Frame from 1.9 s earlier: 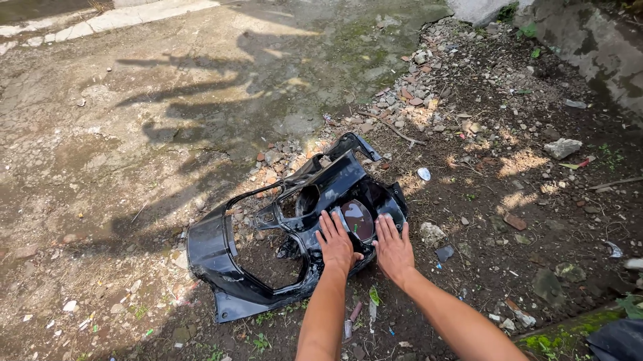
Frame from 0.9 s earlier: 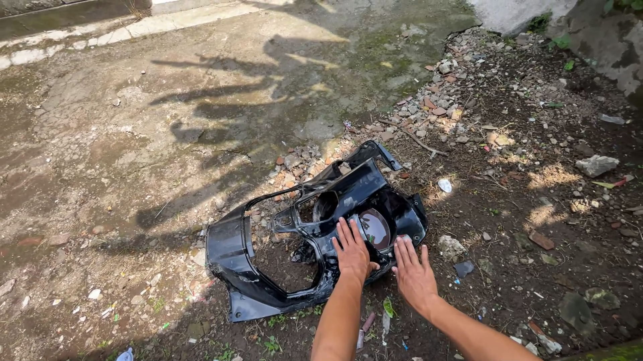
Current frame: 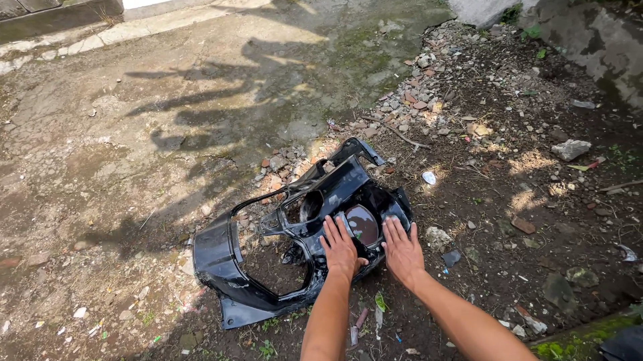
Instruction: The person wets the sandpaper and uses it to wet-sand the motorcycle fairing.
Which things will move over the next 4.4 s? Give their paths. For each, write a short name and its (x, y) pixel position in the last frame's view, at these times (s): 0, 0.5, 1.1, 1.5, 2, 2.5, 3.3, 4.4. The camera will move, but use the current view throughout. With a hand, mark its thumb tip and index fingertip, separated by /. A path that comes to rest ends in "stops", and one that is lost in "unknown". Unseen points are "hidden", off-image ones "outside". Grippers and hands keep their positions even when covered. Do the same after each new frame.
small piece of grey sandpaper: (392, 222) (392, 224) (392, 229) (385, 244) (387, 237) (390, 232) (387, 239) (388, 245)
right hand: (383, 247)/(384, 226) (384, 249)/(384, 228) (383, 255)/(383, 230) (379, 274)/(378, 248) (379, 265)/(381, 242) (381, 260)/(382, 236) (381, 267)/(381, 243) (381, 271)/(381, 249)

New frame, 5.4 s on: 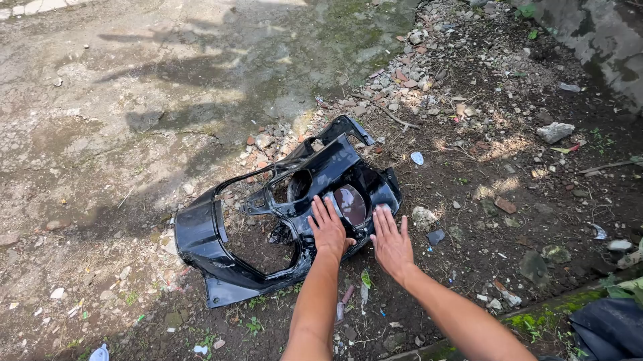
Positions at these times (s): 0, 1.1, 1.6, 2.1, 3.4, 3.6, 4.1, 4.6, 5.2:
small piece of grey sandpaper: (382, 210) (382, 204) (381, 200) (380, 209) (384, 215) (377, 227) (375, 229) (379, 223) (377, 224)
right hand: (371, 236)/(374, 214) (371, 228)/(373, 208) (372, 224)/(373, 204) (374, 233)/(374, 212) (368, 245)/(375, 219) (365, 256)/(369, 230) stops

